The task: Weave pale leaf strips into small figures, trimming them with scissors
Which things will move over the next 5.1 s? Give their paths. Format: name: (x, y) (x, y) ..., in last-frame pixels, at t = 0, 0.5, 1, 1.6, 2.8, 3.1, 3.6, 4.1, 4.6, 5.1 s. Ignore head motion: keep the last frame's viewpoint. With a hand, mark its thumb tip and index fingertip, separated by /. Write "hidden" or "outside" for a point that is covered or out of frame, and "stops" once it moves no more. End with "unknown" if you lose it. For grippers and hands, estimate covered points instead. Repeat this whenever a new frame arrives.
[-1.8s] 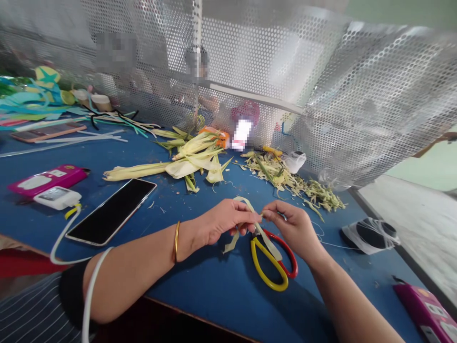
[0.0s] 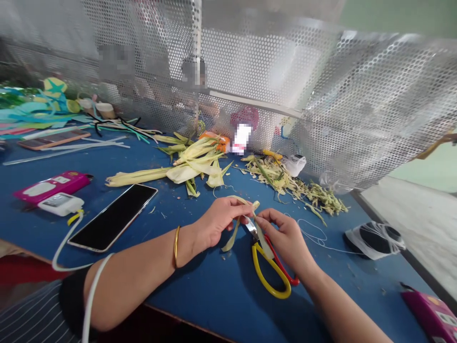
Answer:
pale woven leaf strip figure: (253, 212) (255, 215) (252, 220) (256, 228) (246, 215) (243, 210) (249, 216) (255, 215) (259, 213) (247, 206)
left hand: (257, 206)/(253, 211) (256, 206)/(254, 214) (259, 221)/(257, 223) (263, 227)/(256, 237) (253, 208)/(256, 217) (248, 204)/(252, 210) (259, 212)/(254, 221) (261, 209)/(259, 216) (263, 219)/(262, 218) (250, 205)/(251, 205)
right hand: (256, 216)/(257, 227) (262, 217)/(261, 221) (265, 214)/(264, 224) (263, 212)/(262, 219) (247, 242)/(241, 235) (246, 239)/(237, 237) (242, 241)/(233, 241) (260, 211)/(258, 217) (260, 210)/(260, 215) (256, 218)/(253, 214)

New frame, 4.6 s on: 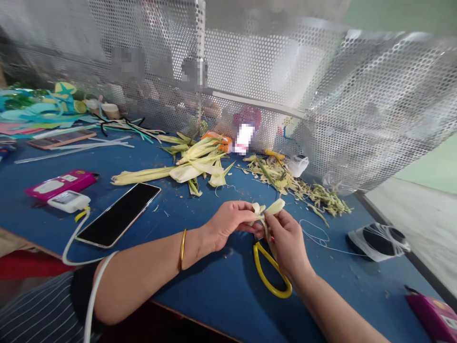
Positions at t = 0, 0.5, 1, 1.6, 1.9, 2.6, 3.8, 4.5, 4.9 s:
pale woven leaf strip figure: (261, 212) (249, 205) (258, 215) (259, 215) (256, 211) (255, 212) (258, 218) stops
left hand: (264, 218)/(263, 217) (252, 205)/(252, 204) (259, 221)/(265, 222) (259, 220)/(256, 217) (255, 212)/(252, 210) (255, 214)/(258, 212) (256, 219)/(258, 219) (257, 219)/(253, 214) (254, 220)/(250, 214)
right hand: (261, 209)/(261, 215) (257, 217)/(255, 213) (266, 215)/(261, 218) (258, 213)/(260, 223) (268, 216)/(265, 218) (274, 207)/(271, 223) (265, 225)/(263, 240) (264, 225)/(274, 242) (265, 226)/(275, 243)

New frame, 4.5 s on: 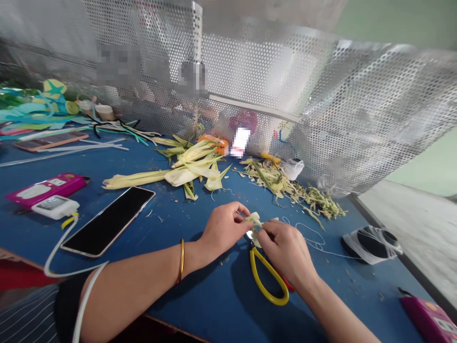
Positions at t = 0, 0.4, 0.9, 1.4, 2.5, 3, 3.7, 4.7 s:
pale woven leaf strip figure: (255, 221) (255, 221) (255, 221) (258, 233) (258, 232) (253, 223) (249, 216) (251, 216)
left hand: (254, 224)/(250, 218) (251, 224)/(247, 218) (254, 228)/(250, 227) (256, 236)/(255, 232) (268, 240)/(258, 247) (260, 224)/(256, 228) (264, 224)/(252, 223) (258, 213)/(253, 220)
right hand: (261, 230)/(271, 247) (262, 231)/(272, 248) (259, 225)/(262, 239) (256, 221)/(258, 233) (268, 213)/(265, 217) (270, 217)/(265, 221) (250, 234)/(243, 237) (258, 223)/(258, 232)

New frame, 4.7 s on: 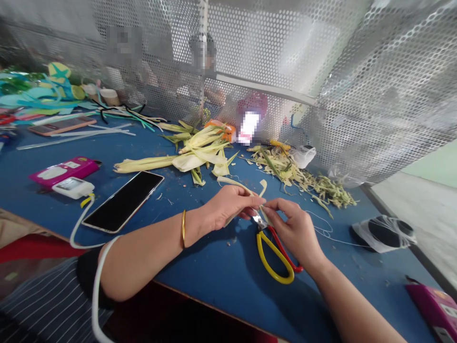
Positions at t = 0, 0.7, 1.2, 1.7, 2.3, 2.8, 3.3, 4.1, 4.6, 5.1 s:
pale woven leaf strip figure: (258, 201) (260, 204) (266, 218) (264, 219) (262, 223) (268, 223) (257, 201) (257, 200) (256, 198) (255, 197)
left hand: (266, 198)/(260, 205) (265, 203)/(261, 205) (274, 217)/(269, 223) (270, 220)/(267, 224) (269, 231)/(259, 238) (275, 232)/(263, 242) (262, 189)/(265, 208) (264, 203)/(266, 205) (262, 202)/(263, 200) (260, 197)/(261, 198)
right hand: (265, 208)/(265, 216) (273, 201)/(269, 212) (267, 203)/(271, 213) (270, 199)/(276, 216) (255, 212)/(260, 216) (263, 205)/(271, 214) (275, 203)/(275, 212) (259, 218)/(250, 215) (262, 215)/(254, 207) (263, 212)/(261, 221)

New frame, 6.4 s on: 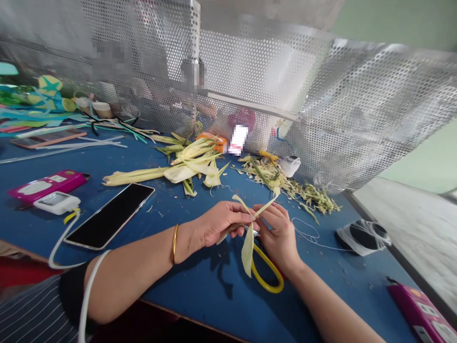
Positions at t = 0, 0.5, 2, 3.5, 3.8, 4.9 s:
pale woven leaf strip figure: (252, 219) (252, 217) (254, 221) (241, 208) (241, 210) (252, 215)
left hand: (259, 219)/(256, 220) (259, 217)/(255, 218) (261, 223)/(256, 232) (242, 206)/(247, 209) (249, 206)/(249, 209) (254, 214)/(255, 216)
right hand: (255, 215)/(249, 221) (254, 214)/(249, 220) (257, 212)/(255, 215) (243, 235)/(238, 237) (243, 237)/(229, 228) (255, 210)/(258, 222)

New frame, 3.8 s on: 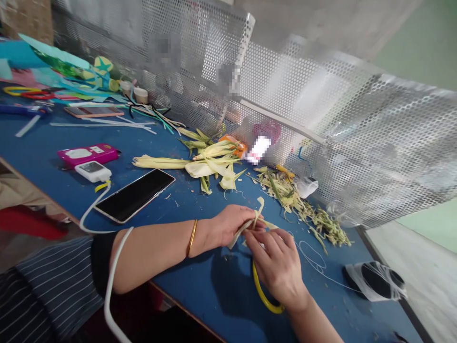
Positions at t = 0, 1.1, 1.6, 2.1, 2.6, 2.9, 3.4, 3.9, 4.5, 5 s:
pale woven leaf strip figure: (256, 218) (265, 226) (260, 217) (266, 230) (265, 228) (262, 223) (264, 221) (264, 224) stops
left hand: (264, 216)/(263, 219) (270, 226)/(268, 228) (264, 215)/(259, 216) (270, 231)/(267, 232) (270, 237)/(269, 235) (263, 227)/(265, 226) (264, 225)/(265, 220) (264, 228)/(261, 223) (261, 229)/(259, 224) (257, 229)/(261, 226)
right hand: (254, 245)/(242, 233) (269, 221)/(268, 234) (266, 225)/(265, 229) (276, 230)/(268, 231) (270, 226)/(276, 242) (269, 224)/(271, 229) (278, 231)/(272, 229) (271, 230)/(280, 249) (269, 235)/(279, 251) (267, 236)/(271, 249)

